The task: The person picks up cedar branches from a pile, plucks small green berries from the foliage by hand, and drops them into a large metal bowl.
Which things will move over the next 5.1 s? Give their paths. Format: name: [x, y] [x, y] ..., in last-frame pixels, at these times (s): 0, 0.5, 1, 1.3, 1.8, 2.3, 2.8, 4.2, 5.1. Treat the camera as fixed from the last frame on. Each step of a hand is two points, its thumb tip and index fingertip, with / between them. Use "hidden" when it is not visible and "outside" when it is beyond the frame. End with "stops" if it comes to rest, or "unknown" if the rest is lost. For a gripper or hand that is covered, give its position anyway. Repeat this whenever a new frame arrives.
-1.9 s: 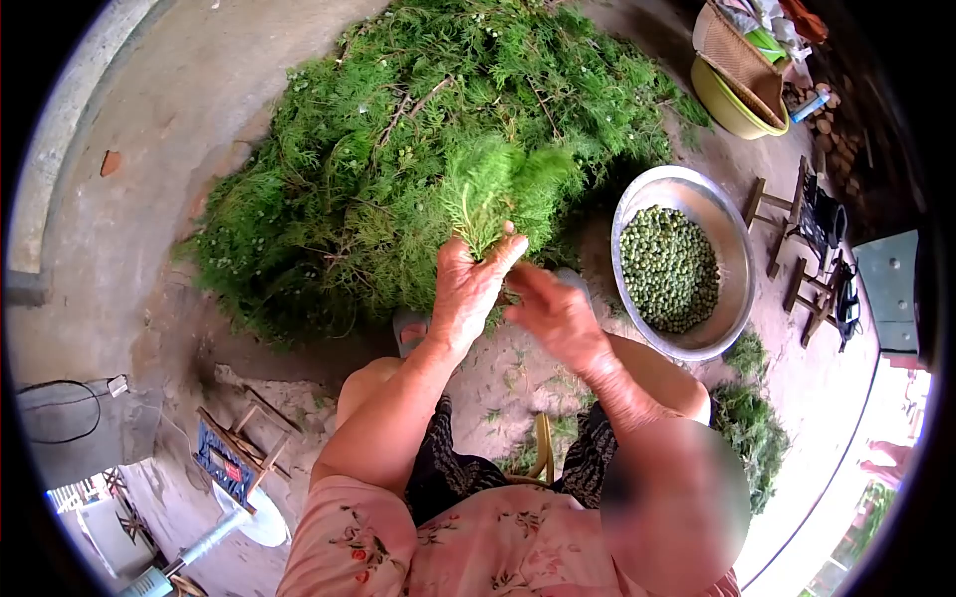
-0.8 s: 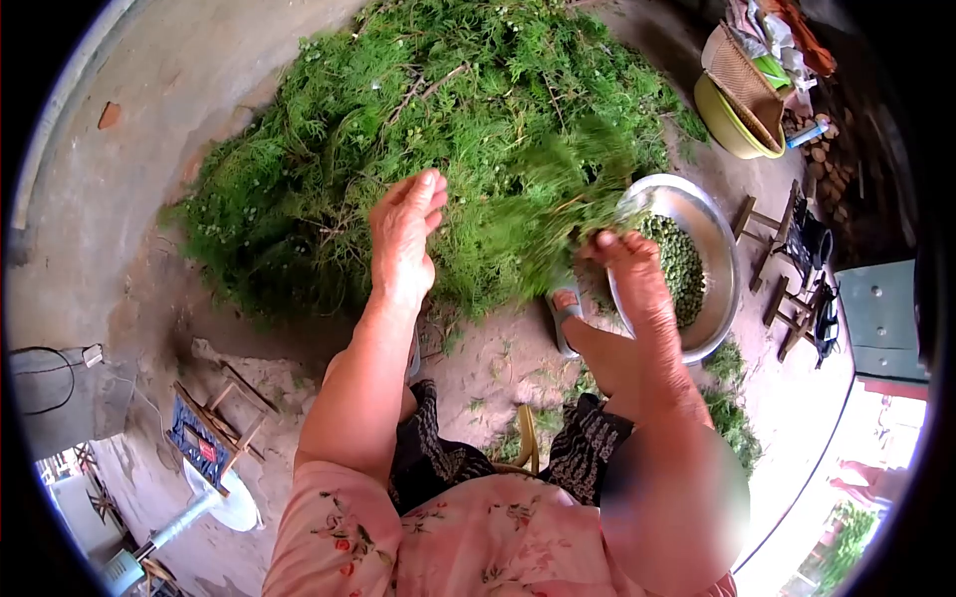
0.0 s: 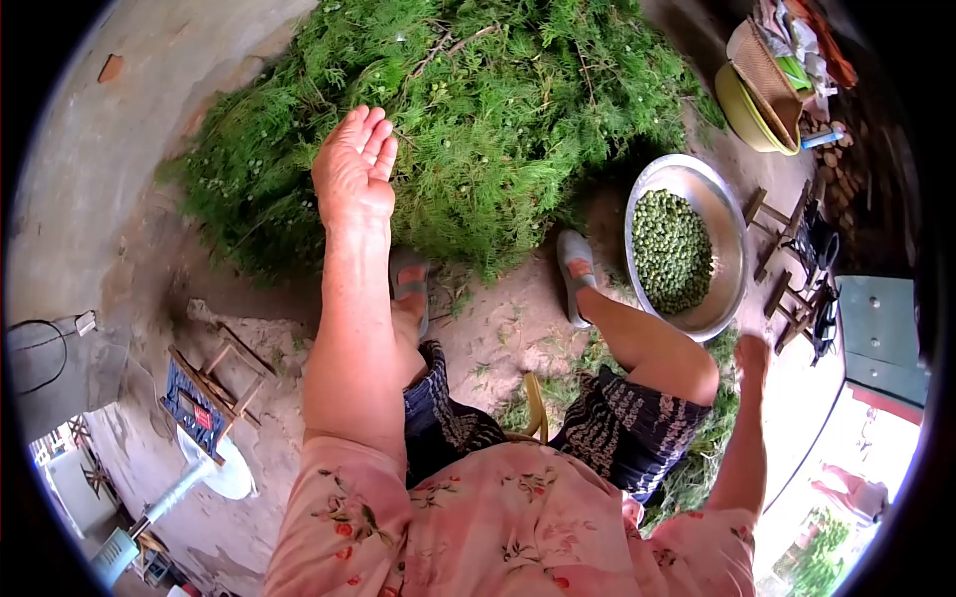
small thin-stemmed cedar sprig: hidden hidden [449, 213] [455, 177] [471, 125] [458, 95] [485, 130] [567, 197] [573, 205]
left hand: [354, 111]/[362, 111] [338, 116]/[345, 117] [350, 112]/[357, 112] [387, 126]/[388, 123] [428, 137]/[430, 134] [441, 107]/[464, 125] [473, 112]/[462, 117] [579, 169]/[580, 168] [583, 175]/[585, 170]
right hand: [740, 337]/[738, 349] [482, 220]/[485, 222] [474, 208]/[483, 211] [490, 196]/[491, 200] [516, 151]/[513, 150] [502, 195]/[496, 201] [524, 204]/[521, 191] [609, 155]/[597, 164] [605, 164]/[597, 161]

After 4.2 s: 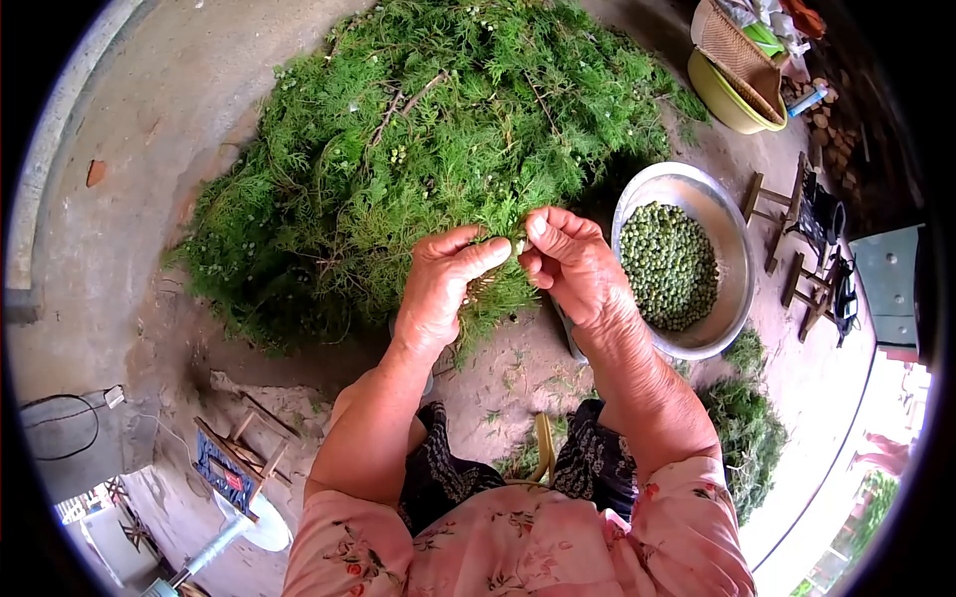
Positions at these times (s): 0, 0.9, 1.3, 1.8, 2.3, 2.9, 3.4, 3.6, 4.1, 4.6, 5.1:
small thin-stemmed cedar sprig: [496, 275] [504, 281] [490, 243] [423, 235] [434, 238] [700, 335] hidden hidden hidden hidden hidden
bushy cedar branch: hidden hidden hidden hidden hidden hidden hidden hidden hidden [480, 251] [481, 319]
left hand: [503, 242]/[507, 239] [510, 247]/[513, 240] [477, 220]/[490, 226] [423, 214]/[454, 210] [434, 215]/[460, 211] [348, 204]/[360, 203] [324, 218]/[332, 220] [291, 221]/[300, 222] [279, 224]/[285, 226] [293, 227]/[298, 225] [414, 339]/[428, 335]
right hand: [535, 218]/[527, 228] [530, 231]/[525, 226] [607, 226]/[594, 218] [639, 235]/[628, 229] [502, 307]/[510, 292] [733, 369]/[737, 367] [593, 293]/[598, 288] [496, 297]/[494, 293] [421, 238]/[425, 259] [461, 288]/[467, 282] [470, 389]/[462, 364]

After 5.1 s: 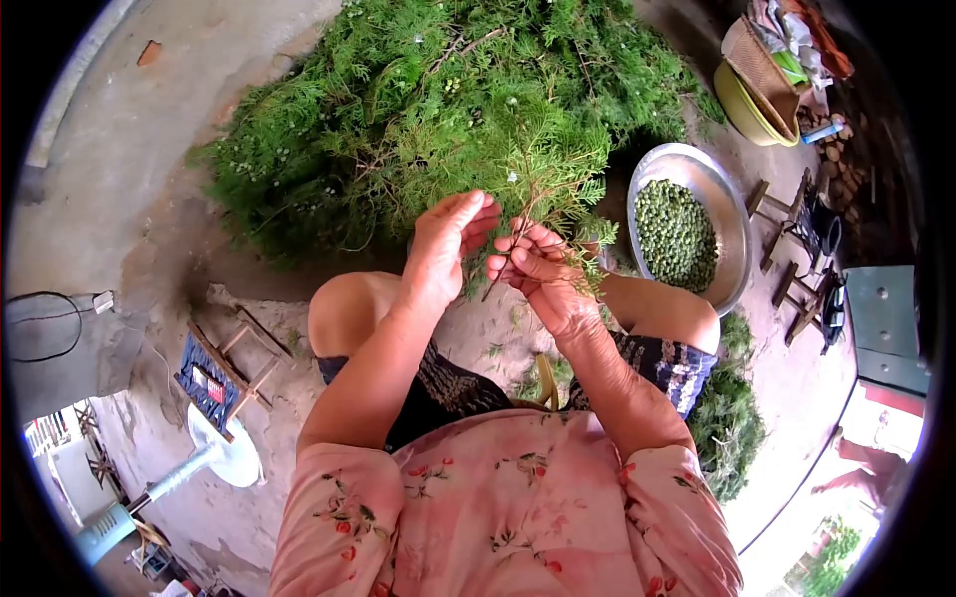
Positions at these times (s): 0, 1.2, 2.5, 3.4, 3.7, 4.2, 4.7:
bushy cedar branch: [541, 182] [574, 288] [577, 333] [565, 322] [530, 282] [512, 257] [636, 276]
left hand: [476, 194]/[485, 198] [528, 373]/[536, 360] [558, 348]/[557, 340] [545, 348]/[544, 321] [518, 320]/[513, 295] [527, 309]/[512, 285] [466, 243]/[457, 217]
right hand: [521, 244]/[514, 225] [570, 347]/[560, 328] [642, 299]/[634, 303] [608, 301]/[602, 294] [636, 289]/[625, 269] [524, 358]/[523, 337] [674, 338]/[664, 328]

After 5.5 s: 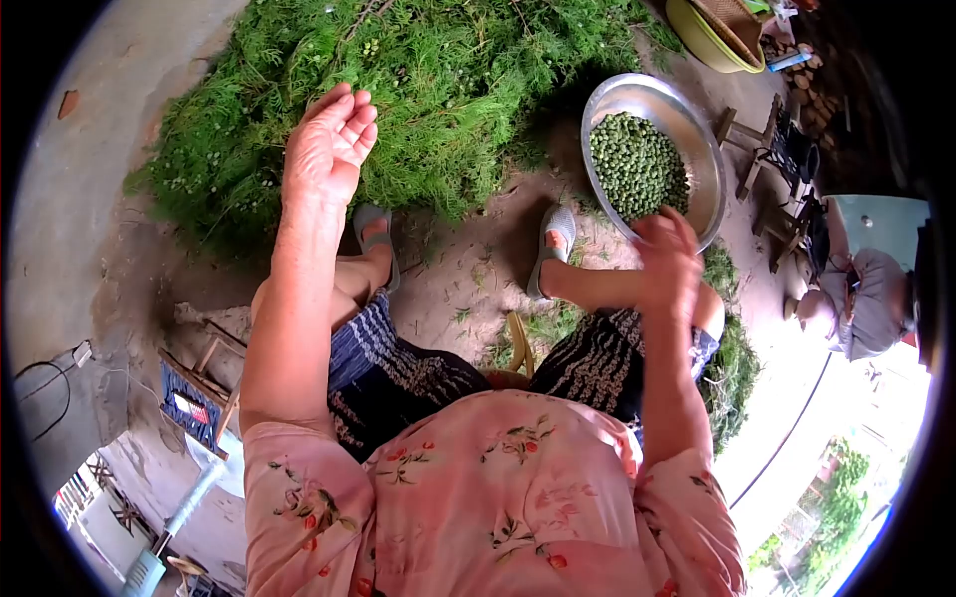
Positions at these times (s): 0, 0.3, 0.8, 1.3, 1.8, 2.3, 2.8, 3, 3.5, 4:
left hand: [344, 98]/[346, 88] [343, 98]/[349, 87] [362, 103]/[368, 94] [383, 104]/[383, 101] [395, 104]/[393, 103] [396, 107]/[392, 105] [404, 109]/[398, 107] [401, 111]/[396, 109] [409, 104]/[411, 103] [408, 106]/[407, 106]
right hand: [654, 226]/[661, 209] [552, 226]/[559, 226] [577, 210]/[593, 211] [596, 210]/[592, 215] [563, 185]/[567, 184] [554, 173]/[559, 168] [547, 161]/[550, 158] [543, 156]/[545, 157] [564, 146]/[574, 136] [551, 144]/[550, 143]

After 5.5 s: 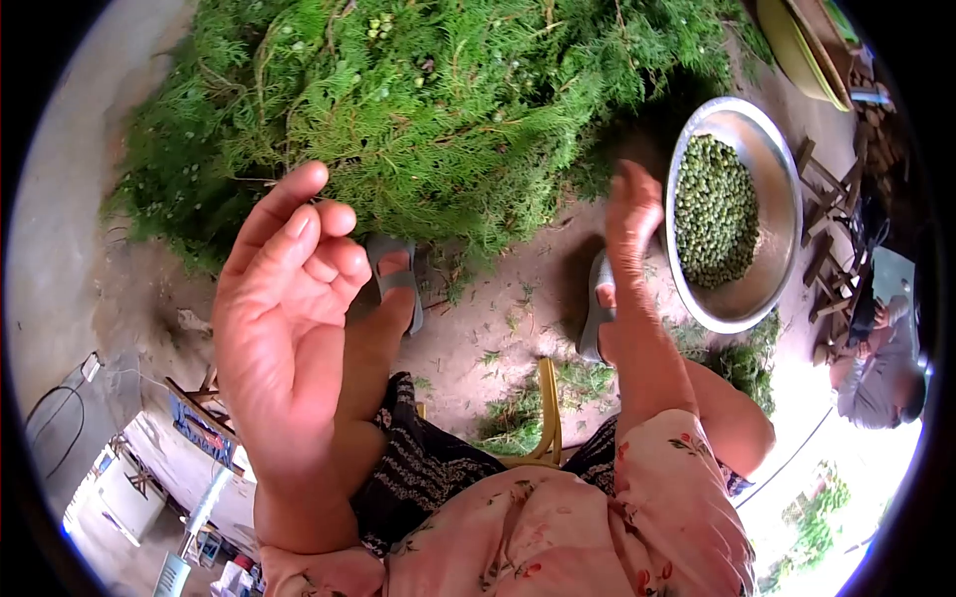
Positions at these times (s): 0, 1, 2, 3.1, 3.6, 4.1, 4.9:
long cedar branch with berries: hidden hidden hidden [314, 167] [230, 74] [239, 126] [421, 153]
left hand: [305, 220]/[318, 172] [133, 231]/[135, 220] [114, 263]/[116, 257] [121, 241]/[121, 233] [177, 194]/[228, 149] [193, 181]/[210, 133] [427, 189]/[440, 147]
right hand: [621, 181]/[625, 162] [438, 141]/[441, 145] outside [373, 178]/[365, 154] [355, 210]/[327, 157] [374, 346]/[341, 261] [721, 109]/[718, 38]

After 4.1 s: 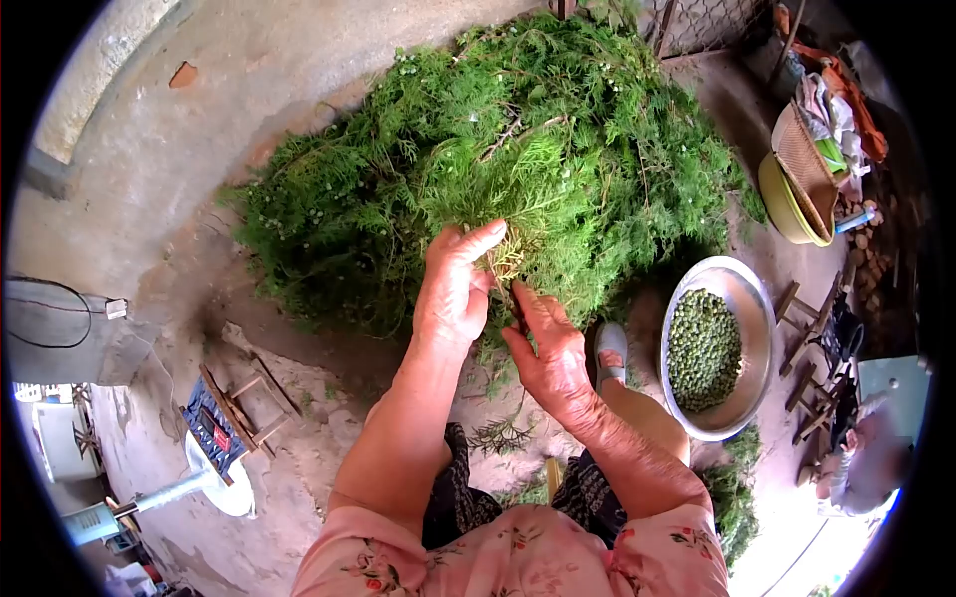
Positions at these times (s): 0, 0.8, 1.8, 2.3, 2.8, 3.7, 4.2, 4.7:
long cedar branch with berries: [508, 216] [580, 251] [579, 265] [577, 280] [569, 289] [575, 308] [568, 257] [562, 242]
left hand: [492, 225]/[488, 210] [586, 258]/[580, 253] [581, 268]/[584, 262] [567, 263]/[568, 265] [580, 275]/[581, 271] [583, 286]/[585, 287] [501, 221]/[508, 227] [505, 225]/[533, 233]
right hand: [514, 336]/[521, 288] [653, 247]/[655, 228] [592, 274]/[604, 228] [620, 246]/[600, 254] [604, 258]/[589, 269] [611, 245]/[588, 269] [698, 228]/[688, 221] [547, 276]/[548, 294]

